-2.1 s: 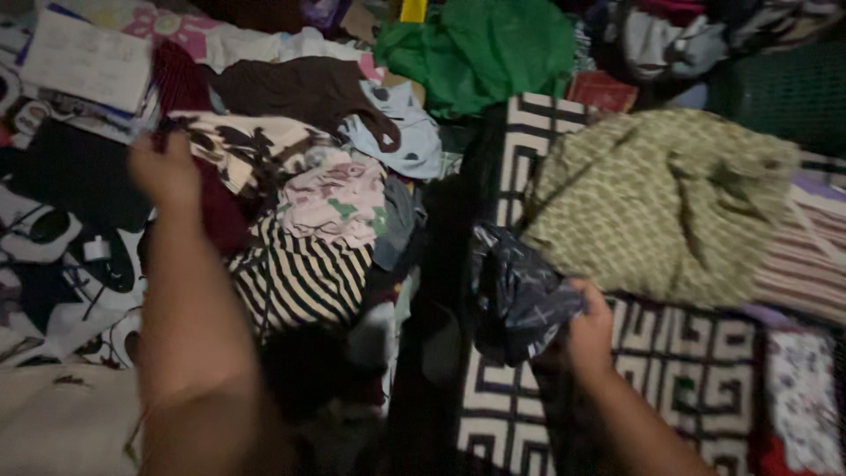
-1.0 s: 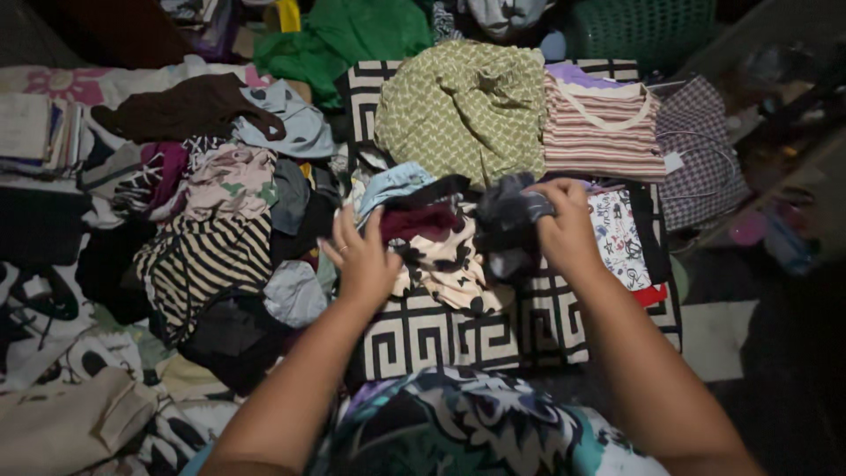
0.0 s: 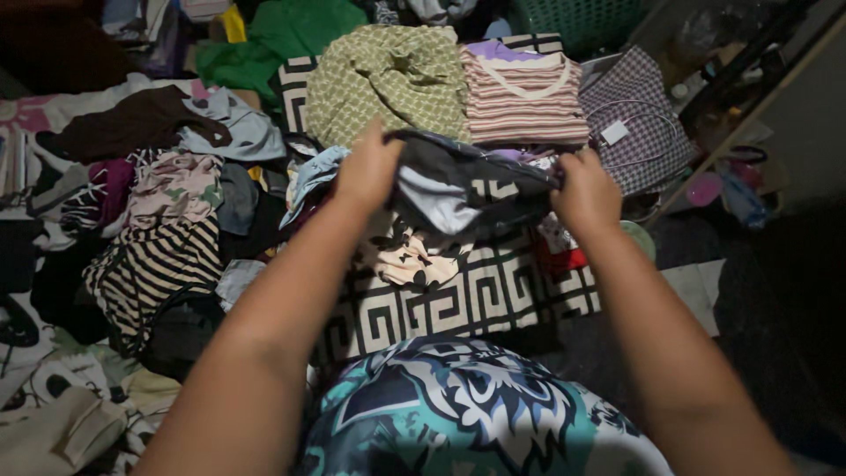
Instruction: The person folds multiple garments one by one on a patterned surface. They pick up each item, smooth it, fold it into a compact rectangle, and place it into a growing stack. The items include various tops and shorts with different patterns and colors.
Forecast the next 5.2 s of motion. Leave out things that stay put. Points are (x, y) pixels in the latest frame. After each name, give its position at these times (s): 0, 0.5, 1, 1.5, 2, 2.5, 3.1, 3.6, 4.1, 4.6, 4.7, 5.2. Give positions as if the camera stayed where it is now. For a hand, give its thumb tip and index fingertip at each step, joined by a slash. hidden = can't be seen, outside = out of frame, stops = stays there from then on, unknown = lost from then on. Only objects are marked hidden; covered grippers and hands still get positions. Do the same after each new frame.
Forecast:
dark gray line-patterned underwear: (469, 188) (470, 186) (495, 187) (499, 181) (481, 175) (474, 183) (486, 212) (464, 185) (481, 192) (502, 165) (502, 160) (493, 154)
left hand: (397, 146)/(379, 129) (396, 165)/(392, 157) (472, 201)/(479, 191) (451, 164)/(453, 143) (396, 130)/(401, 118) (393, 124)/(395, 111) (496, 165)/(485, 149) (410, 148)/(397, 116) (436, 158)/(443, 146) (396, 132)/(399, 128) (404, 118)/(406, 116) (415, 115)/(361, 99)
right hand: (559, 189)/(560, 170) (541, 200)/(541, 191) (508, 187)/(513, 157) (549, 204)/(558, 181) (567, 177)/(557, 172) (562, 211)/(571, 188) (500, 181)/(513, 159) (527, 229)/(534, 189) (559, 200)/(553, 188) (596, 204)/(598, 181) (595, 205)/(592, 190) (605, 202)/(625, 187)

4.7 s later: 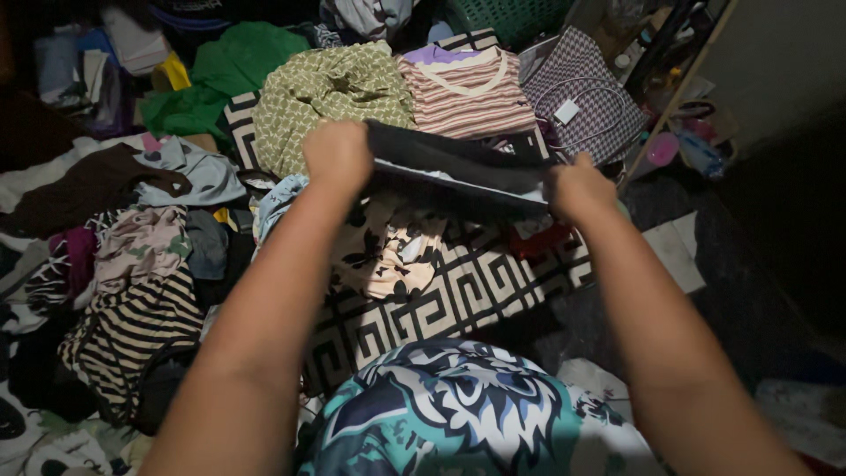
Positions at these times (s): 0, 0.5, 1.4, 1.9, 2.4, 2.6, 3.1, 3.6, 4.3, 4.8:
dark gray line-patterned underwear: (457, 169) (445, 166) (425, 229) (423, 197) (456, 177) (466, 179) (463, 210) (439, 211) (441, 208) (463, 221)
left hand: (355, 145)/(357, 142) (362, 142)/(307, 134) (422, 175)/(403, 185) (358, 170)/(348, 141) (360, 127)/(349, 117) (389, 137)/(399, 124) (464, 182)/(476, 153) (432, 171)/(446, 164) (375, 177)/(405, 168) (402, 178)/(413, 164)
right hand: (553, 197)/(549, 183) (561, 193)/(578, 176) (461, 243)/(454, 230) (550, 190)/(555, 179) (587, 137)/(585, 151) (554, 133)/(546, 151) (486, 182)/(476, 165) (472, 219)/(467, 188) (491, 207)/(502, 189) (507, 206)/(516, 185)

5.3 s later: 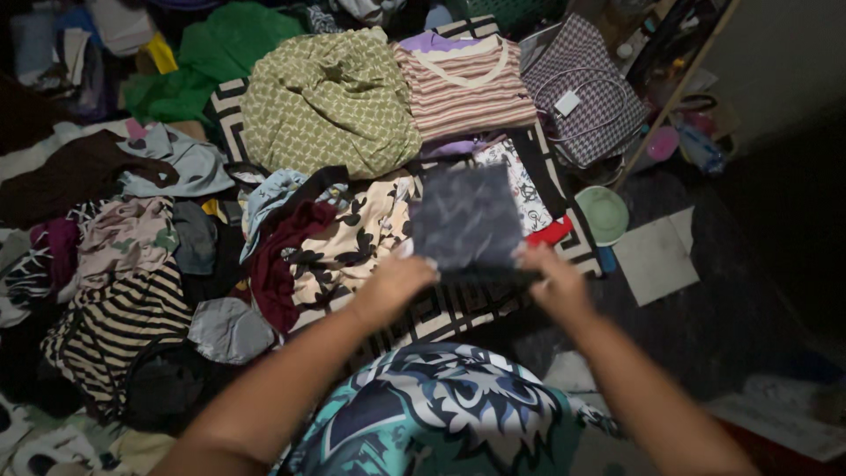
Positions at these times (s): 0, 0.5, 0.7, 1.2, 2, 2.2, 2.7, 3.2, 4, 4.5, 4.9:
dark gray line-patterned underwear: (467, 222) (467, 247) (474, 232) (475, 221) (553, 144) (550, 154) (501, 160) stops
light blue printed underwear with black waistband: (278, 196) (278, 196) (278, 196) (278, 196) (278, 196) (278, 196) (278, 196) (297, 199) (370, 198) (472, 220) (453, 224)
left hand: (418, 286)/(431, 278) (419, 286)/(431, 275) (427, 235)/(423, 217) (426, 252)/(425, 232) (496, 159)/(489, 148) (486, 162)/(468, 146) (429, 247)/(436, 228) (286, 204)/(284, 192) (410, 155)/(420, 139) (441, 249)/(446, 231) (377, 207)/(371, 194)
right hand: (539, 283)/(522, 256) (513, 299)/(508, 283) (507, 246)/(511, 224) (498, 237)/(517, 213) (552, 200)/(578, 186) (552, 226)/(573, 218) (502, 204)/(512, 163) (446, 220)/(441, 198) (416, 179)/(401, 146) (524, 184)/(541, 174) (546, 233)/(523, 215)

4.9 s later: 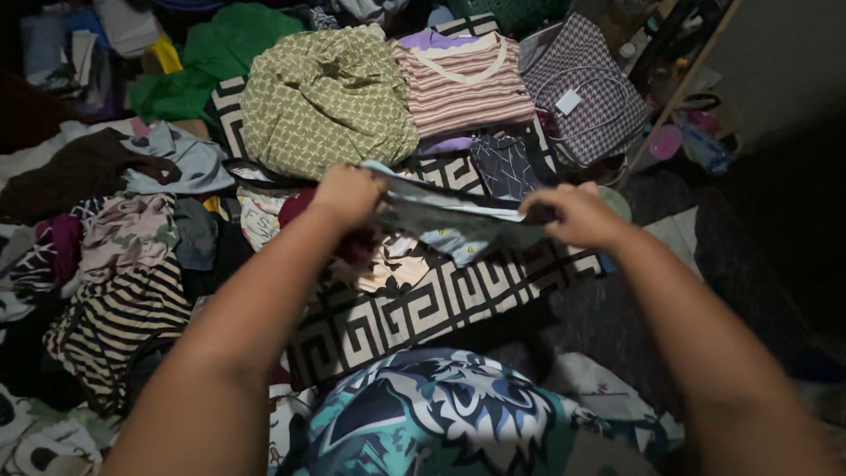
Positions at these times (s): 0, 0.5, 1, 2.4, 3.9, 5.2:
light blue printed underwear with black waistband: (456, 222) (435, 189) (443, 189) (457, 190) (456, 179) (452, 233)
left hand: (382, 205)/(375, 192) (331, 140)/(332, 135) (333, 128)/(308, 132) (396, 154)/(411, 141) (413, 215)/(408, 202) (446, 258)/(440, 263)
right hand: (549, 231)/(526, 213) (548, 212)/(518, 196) (552, 198)/(525, 174) (517, 151)/(513, 161) (519, 204)/(521, 198) (478, 228)/(505, 200)

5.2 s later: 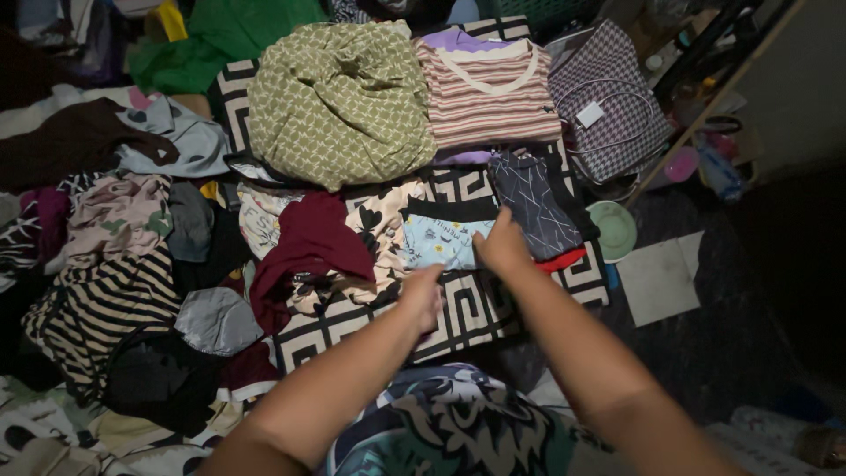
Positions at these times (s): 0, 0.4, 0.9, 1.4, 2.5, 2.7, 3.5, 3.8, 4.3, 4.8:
light blue printed underwear with black waistband: (448, 235) (457, 239) (546, 210) (536, 200) stops
maroon underwear: (307, 251) (307, 251) (307, 251) (307, 251) (381, 189) (407, 191) (410, 206) (409, 207) (419, 183) (444, 170)
left hand: (440, 263)/(434, 266) (437, 235)/(443, 233) (520, 157)/(501, 150) (487, 236)/(484, 208) (347, 137)/(357, 122) (328, 113)/(361, 116) (346, 180)/(335, 170) (335, 174)/(328, 150) (315, 155)/(319, 137) (312, 108)/(300, 102)
right hand: (475, 235)/(506, 208) (490, 241)/(504, 222) (554, 237)/(600, 223) (504, 210)/(511, 170) (423, 253)/(439, 186) (474, 216)/(475, 191) (394, 278)/(413, 263) (440, 257)/(445, 242) (539, 219)/(511, 209) (574, 186)/(591, 178)

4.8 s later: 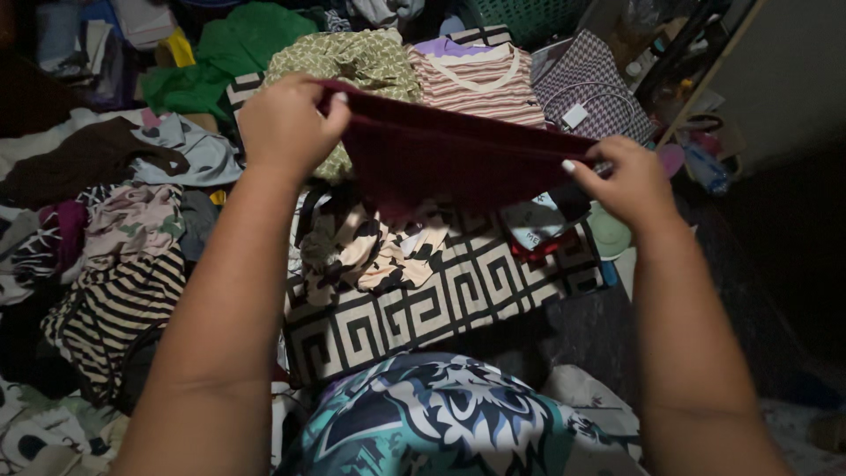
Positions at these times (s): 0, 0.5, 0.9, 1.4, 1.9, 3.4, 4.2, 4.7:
maroon underwear: (456, 156) (487, 164) (478, 173) (455, 201) (461, 173) (458, 239) (459, 246) (471, 241)
left hand: (340, 98)/(329, 95) (357, 106)/(353, 99) (393, 104)/(409, 90) (454, 171)/(473, 154) (425, 187)/(421, 149) (417, 207)/(413, 210) (416, 213)/(411, 217) (455, 240)/(470, 252)
right hand: (575, 166)/(590, 159) (642, 111)/(639, 121) (582, 122)/(573, 125) (491, 184)/(515, 118) (522, 182)/(516, 171) (500, 225)/(506, 235) (486, 241)/(513, 237) (505, 229)/(508, 219)

